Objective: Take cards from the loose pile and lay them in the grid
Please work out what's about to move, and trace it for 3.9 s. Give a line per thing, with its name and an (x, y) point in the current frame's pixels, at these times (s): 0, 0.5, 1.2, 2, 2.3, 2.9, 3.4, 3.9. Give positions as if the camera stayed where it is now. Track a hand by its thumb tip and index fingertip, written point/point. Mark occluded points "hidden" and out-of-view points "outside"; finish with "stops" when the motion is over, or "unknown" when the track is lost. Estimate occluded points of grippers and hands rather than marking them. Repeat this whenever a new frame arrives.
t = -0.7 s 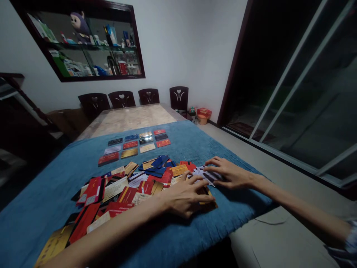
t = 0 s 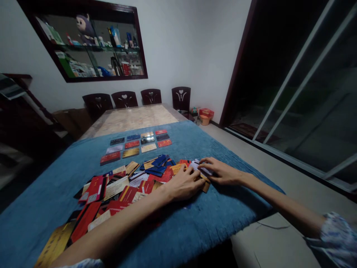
blue card with white lettering: (161, 160) (161, 160) (161, 160) (161, 160) (161, 160) (148, 157) (147, 158) (144, 157)
gold card with black stripe: (205, 183) (198, 169) (191, 163) hidden hidden hidden hidden hidden
bunch of white striped cards: (200, 167) (194, 157) (184, 153) (189, 154) stops
left hand: (200, 186)/(204, 182) (198, 173)/(197, 167) (183, 165)/(186, 162) (151, 160)/(153, 158) (151, 163)/(152, 162) (153, 165)/(153, 165) (153, 166)/(152, 167) (147, 161)/(149, 165)
right hand: (206, 175)/(196, 170) (201, 163)/(191, 160) (196, 158)/(182, 155) (166, 149)/(159, 149) (163, 157)/(157, 153) (166, 161)/(159, 158) (165, 161)/(160, 161) (162, 154)/(160, 156)

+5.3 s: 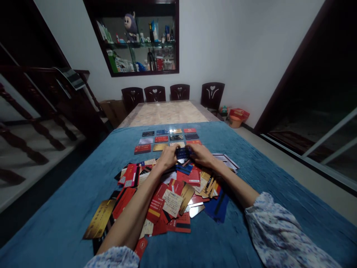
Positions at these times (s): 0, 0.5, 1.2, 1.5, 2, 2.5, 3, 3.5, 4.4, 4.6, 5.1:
blue card with white lettering: (182, 153) (182, 152) (184, 149) (184, 150) (181, 147) (172, 140) (165, 133) (163, 130) stops
left hand: (175, 155)/(180, 149) (176, 154)/(181, 148) (175, 155)/(179, 146) (177, 155)/(179, 148) (174, 153)/(176, 147) (165, 147)/(168, 142) (160, 139)/(162, 136) (158, 136)/(159, 134) stops
right hand: (192, 156)/(184, 147) (190, 157)/(185, 146) (191, 154)/(188, 144) (191, 155)/(187, 145) (189, 152)/(185, 143) (180, 147)/(176, 140) (173, 139)/(171, 135) (169, 135)/(168, 132) stops

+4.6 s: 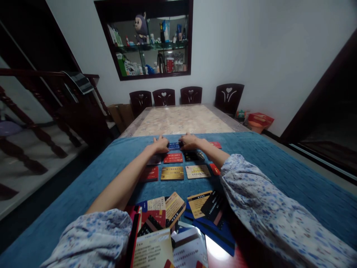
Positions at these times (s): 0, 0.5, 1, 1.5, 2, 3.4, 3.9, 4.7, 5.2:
black card with pale lettering: (214, 207) (214, 207) (214, 207) (214, 207) (214, 207) (214, 207) (217, 205) (221, 204) (211, 198)
left hand: (168, 151)/(168, 149) (165, 151)/(167, 150) (165, 151)/(167, 146) (172, 148)/(174, 147) (178, 163)/(181, 166) (223, 223)/(210, 209) (220, 223)/(209, 213) (212, 216)/(205, 217) (199, 197)/(198, 207)
right hand: (181, 150)/(179, 144) (181, 149)/(180, 147) (182, 150)/(180, 145) (187, 148)/(185, 147) (201, 159)/(200, 162) (229, 205)/(209, 195) (230, 207)/(210, 197) (229, 204)/(214, 201) (221, 197)/(213, 191)

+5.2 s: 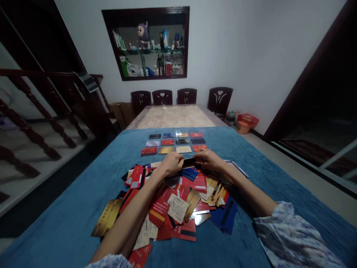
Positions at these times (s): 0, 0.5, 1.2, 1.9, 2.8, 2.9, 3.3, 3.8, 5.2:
black card with pale lettering: (189, 161) (188, 157) (187, 157) (187, 157) (185, 158) (184, 158) (175, 154) (164, 145) (156, 136)
left hand: (182, 160)/(181, 167) (179, 158)/(182, 160) (178, 162)/(182, 155) (180, 164)/(182, 154) (177, 164)/(180, 158) (176, 164)/(179, 158) (166, 160)/(172, 152) (155, 151)/(160, 146) (149, 140)/(153, 137)
right hand: (196, 162)/(192, 160) (197, 158)/(191, 152) (197, 162)/(191, 153) (196, 162)/(191, 151) (193, 164)/(190, 155) (192, 165)/(188, 155) (182, 160)/(179, 152) (170, 151)/(170, 145) (161, 139)/(160, 136)

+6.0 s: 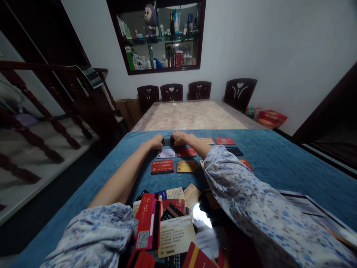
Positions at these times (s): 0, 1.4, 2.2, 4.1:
left hand: (161, 147)/(164, 145) (158, 147)/(159, 147) (168, 159)/(171, 160) (216, 203)/(212, 205)
right hand: (176, 145)/(173, 142) (188, 139)/(186, 141) (219, 158)/(217, 163) (234, 193)/(226, 192)

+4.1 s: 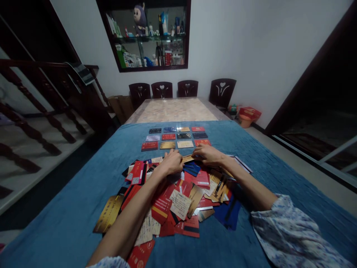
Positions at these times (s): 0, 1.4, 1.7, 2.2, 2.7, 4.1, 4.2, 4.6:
gold card with printed text: (188, 159) (187, 150) (190, 149) (188, 150) (187, 153) stops
left hand: (183, 164)/(181, 167) (179, 155)/(182, 157) (179, 153)/(183, 151) (182, 153)/(186, 152) (179, 156)/(184, 146) (180, 159)/(182, 151) stops
right hand: (196, 159)/(192, 160) (194, 147)/(193, 148) (194, 145)/(191, 145) (190, 149)/(187, 148) (191, 152)/(190, 150) (194, 157)/(189, 147) (194, 157)/(189, 147) (193, 159)/(190, 150)

